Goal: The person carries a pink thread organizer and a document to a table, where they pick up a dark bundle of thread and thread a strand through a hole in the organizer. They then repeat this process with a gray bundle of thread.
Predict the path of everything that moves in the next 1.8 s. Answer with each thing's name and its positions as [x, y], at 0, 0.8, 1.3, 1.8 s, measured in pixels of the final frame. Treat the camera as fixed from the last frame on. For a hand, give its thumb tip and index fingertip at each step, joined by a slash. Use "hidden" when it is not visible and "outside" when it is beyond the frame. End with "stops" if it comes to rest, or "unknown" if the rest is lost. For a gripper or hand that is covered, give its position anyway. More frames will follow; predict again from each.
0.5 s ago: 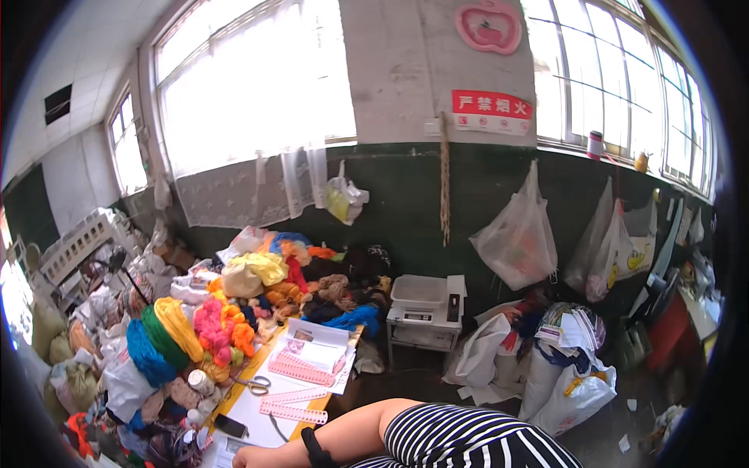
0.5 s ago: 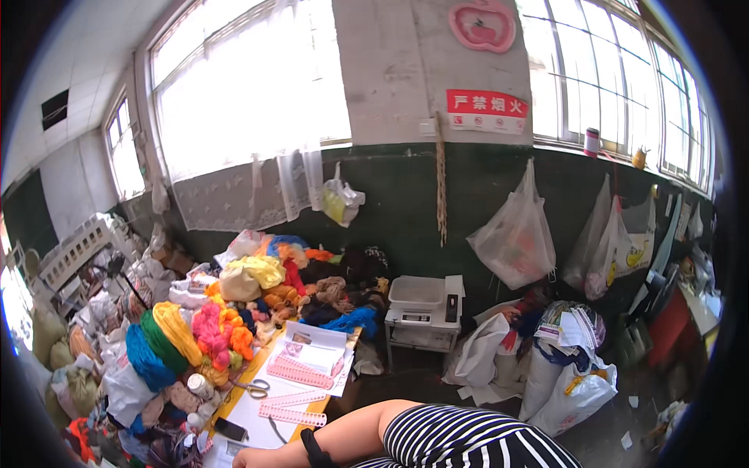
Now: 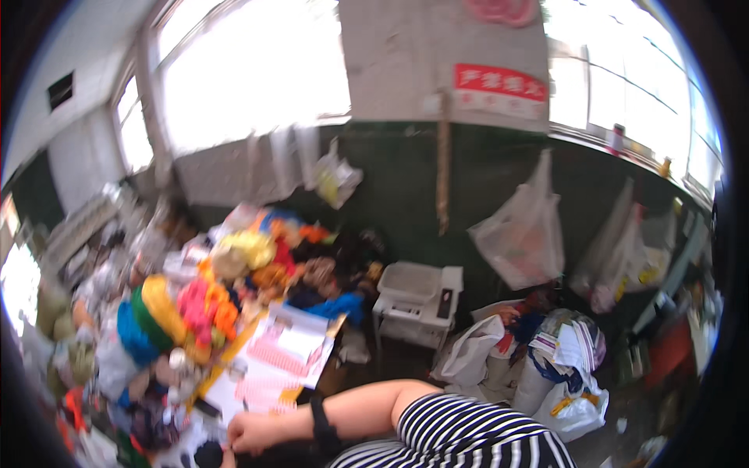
black thread bundle: [209, 455] [240, 459] [245, 462] outside
left hand: [224, 440]/[227, 447] [243, 445]/[239, 442] [241, 455]/[231, 447] [224, 467]/[225, 466]
right hand: [233, 451]/[236, 452] [248, 435]/[251, 438] [244, 431]/[245, 433] [233, 441]/[235, 443]

